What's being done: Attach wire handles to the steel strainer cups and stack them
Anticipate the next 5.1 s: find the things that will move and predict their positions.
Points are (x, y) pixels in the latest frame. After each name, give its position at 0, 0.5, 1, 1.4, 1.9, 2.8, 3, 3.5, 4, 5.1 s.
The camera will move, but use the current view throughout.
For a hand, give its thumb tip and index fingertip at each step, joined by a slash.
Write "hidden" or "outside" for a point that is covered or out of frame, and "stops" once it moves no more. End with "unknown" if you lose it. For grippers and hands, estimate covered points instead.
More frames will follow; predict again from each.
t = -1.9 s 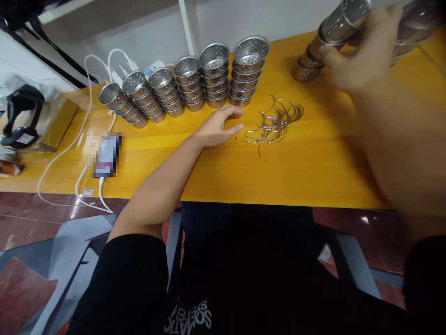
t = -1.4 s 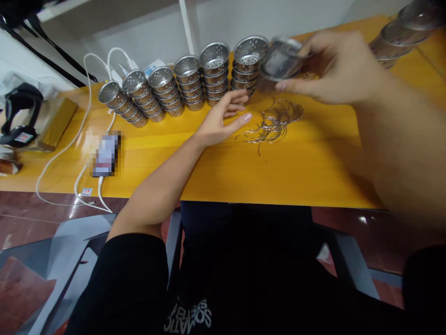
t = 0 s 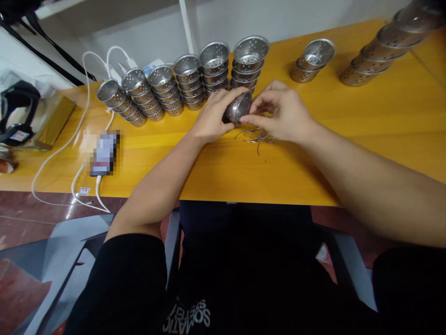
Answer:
perforated steel strainer cup: (239, 107) (238, 109) (233, 102) (236, 106) (275, 78) (269, 89) (268, 90) (271, 93) stops
perforated steel strainer cup: hidden hidden hidden (229, 121) (224, 111) (233, 110) (233, 107) (235, 108) (234, 109) (228, 106)
left hand: (242, 125)/(247, 92) (241, 127)/(245, 94) (247, 116)/(236, 98) (247, 117)/(241, 100) (241, 99)/(232, 94) (240, 127)/(232, 88) (240, 122)/(229, 85) (241, 125)/(242, 88) (242, 128)/(241, 94) (239, 121)/(229, 92)
right hand: (242, 121)/(243, 113) (240, 111)/(251, 109) (247, 132)/(254, 122) (242, 127)/(245, 120) (272, 92)/(268, 90) (268, 99)/(265, 98) (267, 96)/(266, 92) (233, 124)/(224, 124) (233, 125)/(231, 120) (241, 131)/(246, 126)

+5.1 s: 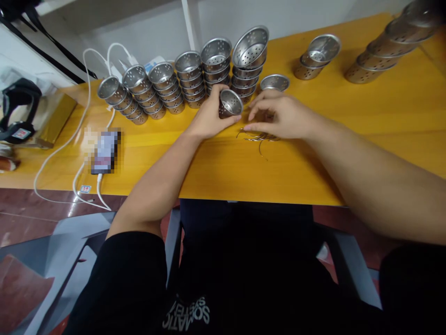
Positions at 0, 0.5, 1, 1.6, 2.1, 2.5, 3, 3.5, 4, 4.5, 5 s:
perforated steel strainer cup: (230, 103) (248, 99) (268, 85) (282, 76) stops
perforated steel strainer cup: (321, 50) (321, 50) (321, 50) (321, 50) (321, 54) (356, 6) (238, 96) (236, 103) (239, 102) stops
perforated steel strainer cup: (307, 69) (307, 69) (307, 69) (307, 69) (307, 71) (329, 25) (227, 109) (226, 120) stops
left hand: (241, 119)/(231, 90) (243, 123)/(242, 85) (243, 119)/(243, 100) (240, 119)/(242, 103) (243, 118)/(242, 104) (245, 113)/(242, 99) (243, 116)/(240, 91) (243, 118)/(237, 96) (243, 117)/(242, 97) (240, 109)/(238, 97) (239, 102)/(239, 98)
right hand: (243, 129)/(248, 124) (243, 123)/(237, 122) unknown

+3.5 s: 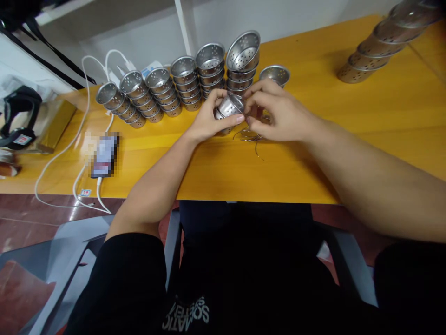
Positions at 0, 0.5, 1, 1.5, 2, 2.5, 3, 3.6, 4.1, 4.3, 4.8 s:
perforated steel strainer cup: (231, 105) (233, 104) (229, 101) (232, 101) (281, 47) (283, 57) (277, 69) stops
perforated steel strainer cup: (222, 122) (222, 122) (222, 122) (222, 122) (226, 112) (228, 109) (227, 103) (232, 110) (230, 104) (233, 106) (233, 108)
left hand: (238, 120)/(232, 98) (239, 119)/(237, 99) (235, 111)/(233, 99) (234, 104)/(235, 100) (234, 124)/(229, 86) (237, 121)/(226, 86) (241, 117)/(228, 85) (241, 122)/(242, 93) (240, 122)/(236, 87) (244, 123)/(239, 88) (241, 125)/(241, 91)
right hand: (236, 125)/(236, 118) (242, 120)/(233, 118) (255, 112)/(257, 109) (244, 119)/(247, 108) (263, 83)/(268, 86) (279, 81)/(272, 76) (272, 90)/(269, 87) (234, 123)/(224, 120) (232, 130)/(225, 117) (231, 129)/(225, 126) (238, 118)/(240, 115)

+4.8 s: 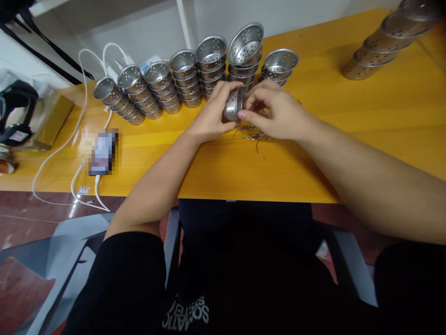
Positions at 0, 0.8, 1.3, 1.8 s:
perforated steel strainer cup: (233, 104) (232, 108) (239, 99) (302, 28)
left hand: (241, 123)/(242, 87) (241, 128)/(237, 95) (244, 116)/(240, 87) (244, 114)/(240, 100)
right hand: (239, 115)/(241, 112) (244, 111)/(255, 110) (238, 123)/(235, 112) (287, 56)/(274, 56)

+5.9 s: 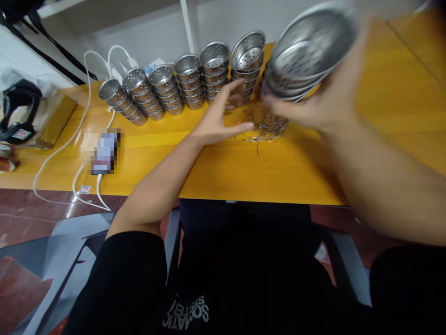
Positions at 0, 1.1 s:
tall stack of steel strainer cups: (303, 58) (242, 104)
right hand: (254, 104)/(285, 38) (277, 89)/(278, 39)

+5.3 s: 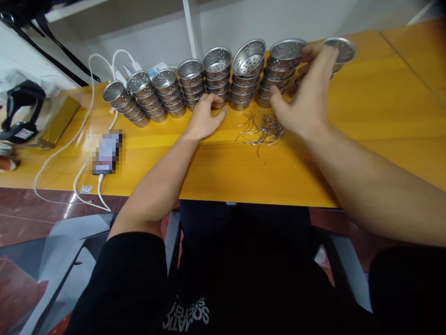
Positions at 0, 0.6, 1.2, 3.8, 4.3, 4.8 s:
stack of steel strainer cups: (245, 75) (242, 69) (242, 61) stops
stack of steel strainer cups: (193, 85) (193, 85) (193, 82) (190, 75) stops
stack of steel strainer cups: (148, 97) (148, 97) (148, 97) hidden (147, 82) (147, 82)
stack of steel strainer cups: (126, 104) (126, 104) (126, 104) (126, 104) (125, 92) (125, 89)
left hand: (223, 110)/(223, 105) (228, 119)/(225, 105) (213, 112)/(212, 107) unknown
right hand: (263, 97)/(282, 61) (234, 121)/(235, 101) (263, 104)/(263, 103) (280, 103)/(284, 99) unknown

